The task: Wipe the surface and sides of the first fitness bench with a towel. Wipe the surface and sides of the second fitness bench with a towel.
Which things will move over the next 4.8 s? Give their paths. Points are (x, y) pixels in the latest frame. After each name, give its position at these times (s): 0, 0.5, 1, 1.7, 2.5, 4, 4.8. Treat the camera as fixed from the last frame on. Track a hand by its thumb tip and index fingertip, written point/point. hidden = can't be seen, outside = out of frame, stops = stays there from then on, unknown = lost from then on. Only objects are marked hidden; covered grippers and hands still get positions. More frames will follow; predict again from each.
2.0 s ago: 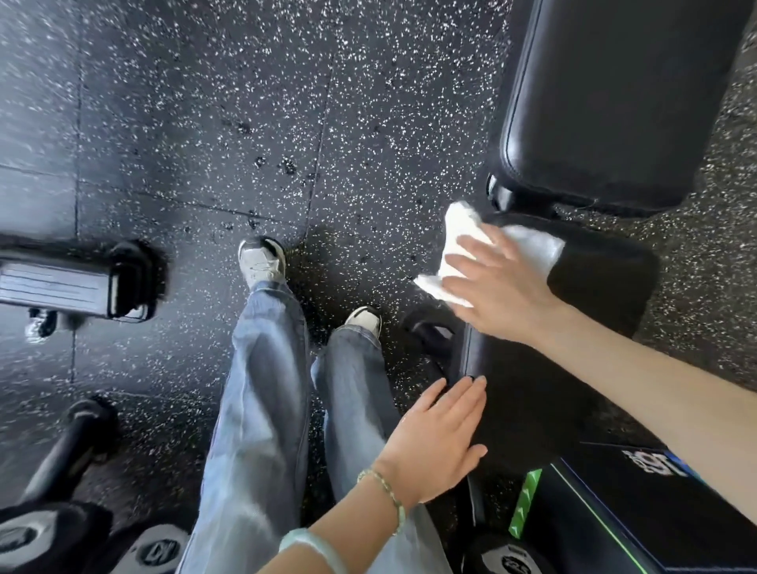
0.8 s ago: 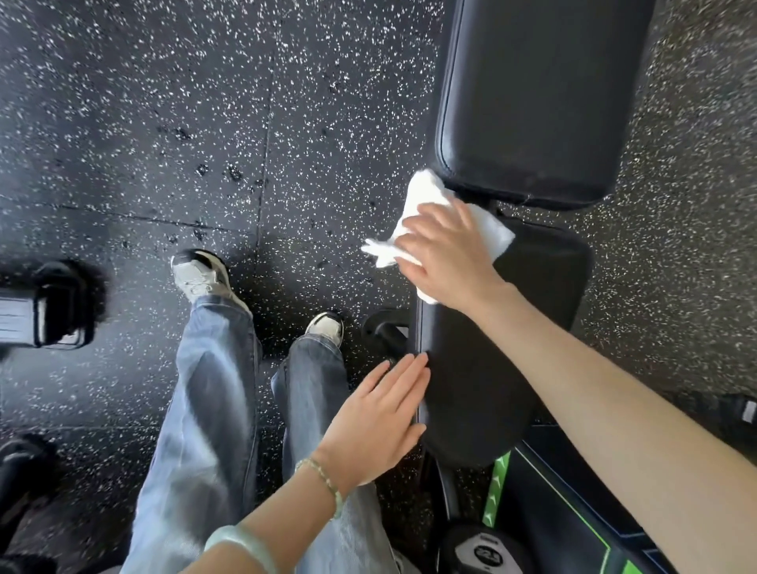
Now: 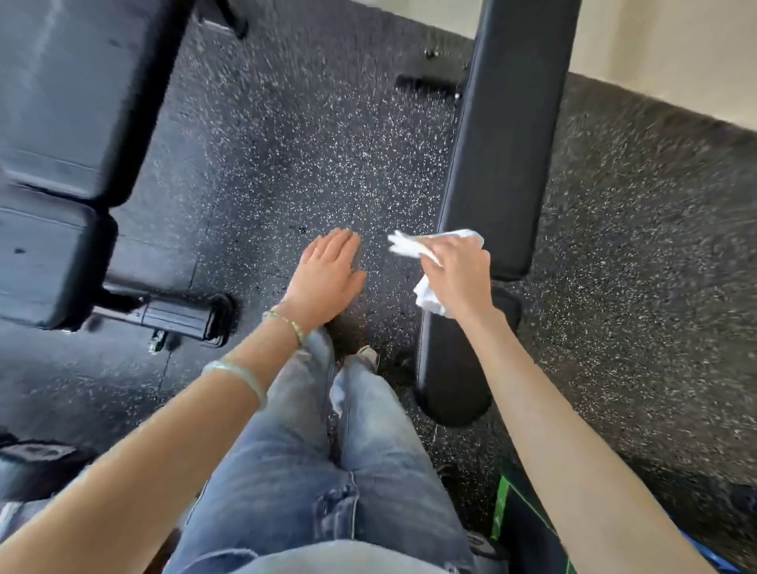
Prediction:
white towel: (435, 263) (439, 33) outside outside outside outside outside
left hand: (361, 269)/(354, 231) (309, 20)/outside outside outside outside outside outside
right hand: (426, 254)/(412, 240) (439, 6)/(417, 9) outside outside outside outside outside

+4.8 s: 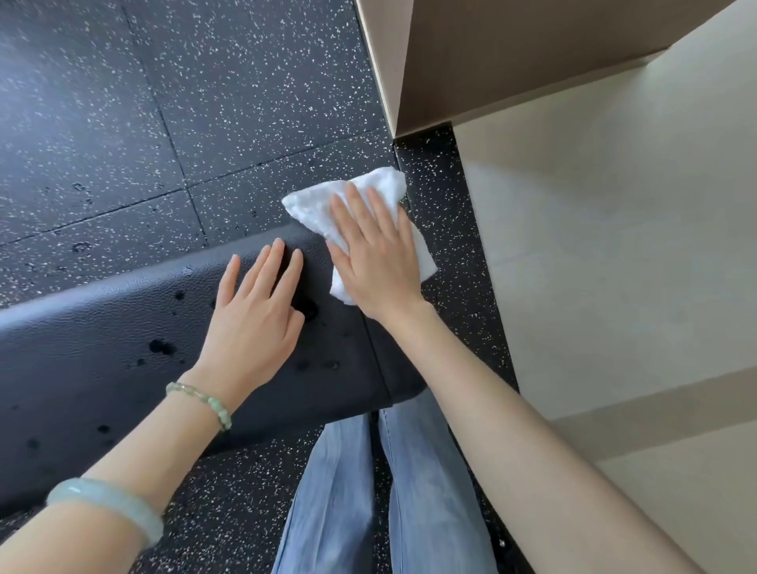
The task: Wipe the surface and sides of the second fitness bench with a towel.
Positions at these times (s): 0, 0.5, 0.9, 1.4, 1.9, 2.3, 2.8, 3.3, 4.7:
white towel: (360, 228) (382, 289) (392, 329) (364, 227) (362, 232) (375, 330) (344, 292) (327, 236) (270, 266)
left hand: (287, 306)/(287, 259) (291, 310)/(293, 253) (292, 308)/(293, 253) (273, 292)/(291, 256) (257, 291)/(273, 253) (242, 293)/(258, 257) (234, 297)/(250, 261) (244, 307)/(256, 266) (199, 421)/(165, 383)
right hand: (335, 237)/(343, 204) (357, 312)/(362, 264) (375, 356)/(376, 304) (338, 244)/(343, 205) (326, 247)/(340, 204) (352, 365)/(345, 309) (319, 324)/(318, 272) (297, 252)/(306, 208) (236, 283)/(238, 234)

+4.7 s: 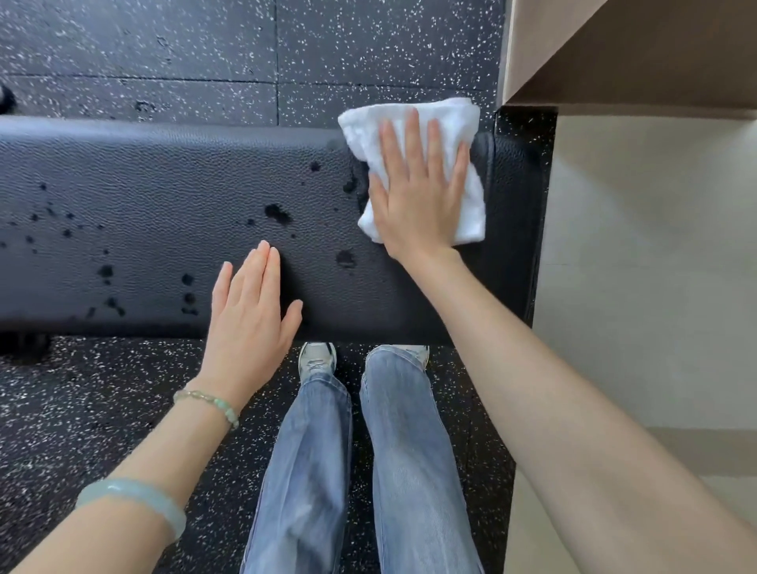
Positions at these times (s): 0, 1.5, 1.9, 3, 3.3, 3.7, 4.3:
white towel: (414, 168) (357, 168) (441, 192) (349, 300) (282, 175) (411, 254) (391, 172)
left hand: (293, 300)/(264, 253) (270, 294)/(251, 254) (268, 299)/(253, 253) (214, 287)/(207, 239) (212, 275)/(204, 228) (208, 276)/(207, 230) (215, 275)/(210, 231)
right hand: (377, 173)/(393, 125) (324, 186)/(325, 139) (396, 186)/(423, 141) (321, 319)/(328, 271) (245, 197)/(248, 145) (381, 267)/(390, 219) (357, 193)/(361, 144)

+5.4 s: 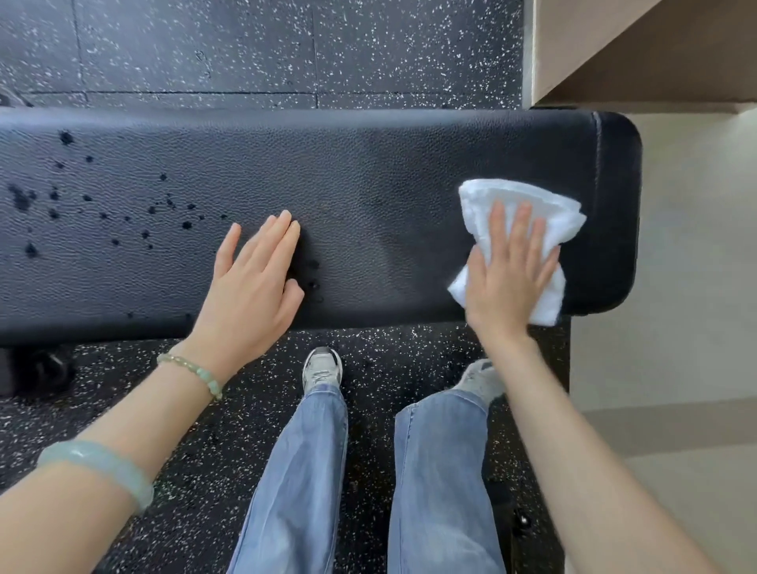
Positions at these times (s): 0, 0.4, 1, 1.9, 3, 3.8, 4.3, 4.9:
white towel: (516, 246) (388, 281) (362, 152) (389, 152) (364, 167) (315, 135) (340, 235) (344, 299)
left hand: (288, 278)/(289, 228) (267, 283)/(267, 231) (260, 241)/(257, 192) (270, 235)/(257, 196) (241, 229)/(245, 190) (235, 281)/(242, 238) (235, 301)/(244, 259) (213, 318)/(222, 273)
right hand: (478, 246)/(499, 208) (364, 302)/(369, 253) (321, 155)/(338, 109) (364, 172)/(367, 129) (330, 181)/(336, 137) (274, 137)/(289, 101) (312, 253)/(312, 204) (311, 319)/(328, 270)

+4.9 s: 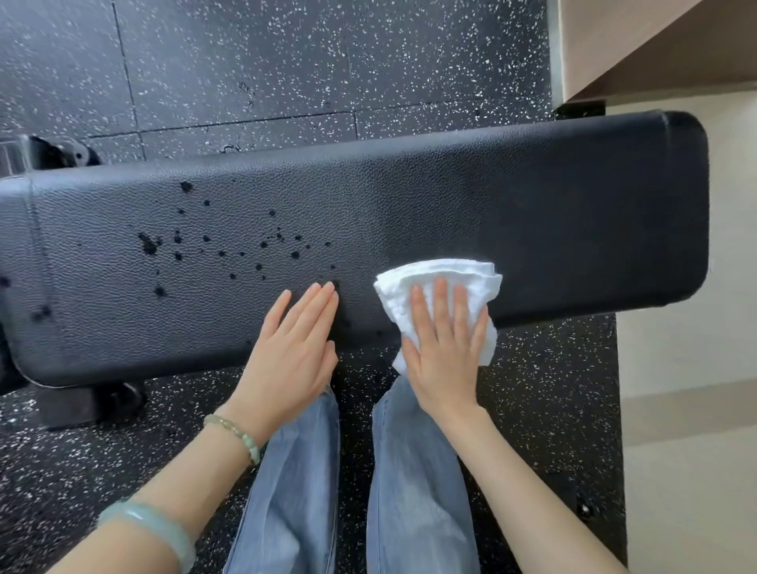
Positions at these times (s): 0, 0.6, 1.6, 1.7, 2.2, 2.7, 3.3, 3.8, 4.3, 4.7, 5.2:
white towel: (439, 310) (348, 205) (394, 189) (361, 183) (331, 169) (284, 207) (265, 272) (352, 297) (364, 301) (229, 264) (232, 313)
left hand: (327, 338)/(326, 295) (277, 343)/(273, 297) (246, 350)/(242, 306) (243, 352)/(237, 307) (239, 355)/(235, 309) (225, 362)/(219, 315) (211, 379)/(207, 332) (220, 384)/(211, 328) (168, 376)/(160, 325) (143, 360)/(127, 306) (132, 346)/(123, 296)
right hand: (408, 331)/(421, 284) (313, 224)/(320, 176) (354, 188)/(371, 144) (319, 180)/(334, 135) (299, 174)/(299, 138) (265, 236)/(250, 186) (243, 312)/(236, 262) (309, 310)/(328, 263) (332, 312)/(347, 268) (192, 284)/(198, 230) (204, 344)/(211, 289)

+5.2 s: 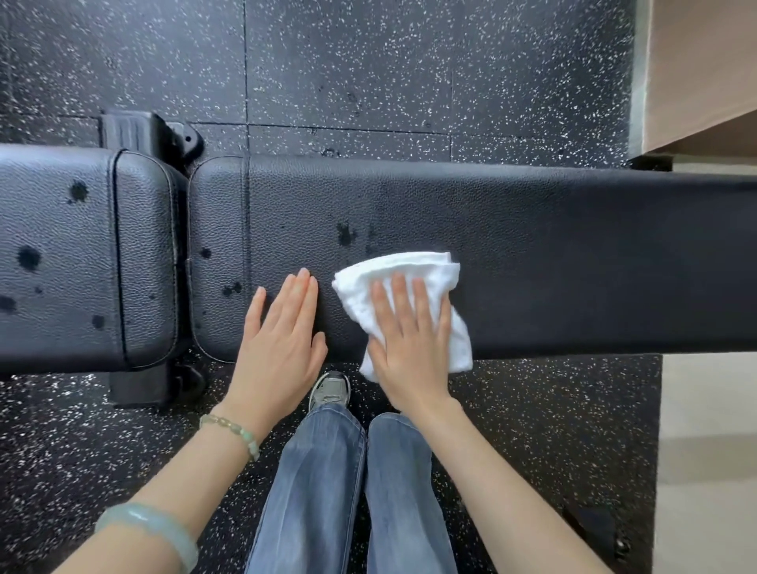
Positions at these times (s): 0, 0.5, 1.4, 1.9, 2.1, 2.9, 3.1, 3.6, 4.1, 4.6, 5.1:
white towel: (402, 310) (421, 197) (473, 210) (410, 284) (427, 299) (320, 318) (277, 237) (282, 321) (244, 241) (236, 190) (245, 253)
left hand: (316, 330)/(305, 282) (314, 331)/(306, 283) (301, 357)/(292, 312) (293, 361)/(287, 316) (271, 371)/(267, 325) (217, 388)/(221, 340) (218, 385)/(223, 336) (214, 371)/(221, 326) (152, 334)/(138, 284) (153, 374)/(132, 278) (159, 363)/(130, 270)
right hand: (373, 337)/(382, 285) (395, 214)/(401, 166) (439, 218)/(451, 175) (390, 316)/(383, 264) (392, 314)/(401, 266) (289, 350)/(294, 299) (245, 261)/(237, 208) (258, 357)/(253, 303) (211, 272)/(218, 218) (200, 209)/(206, 155) (208, 272)/(223, 219)

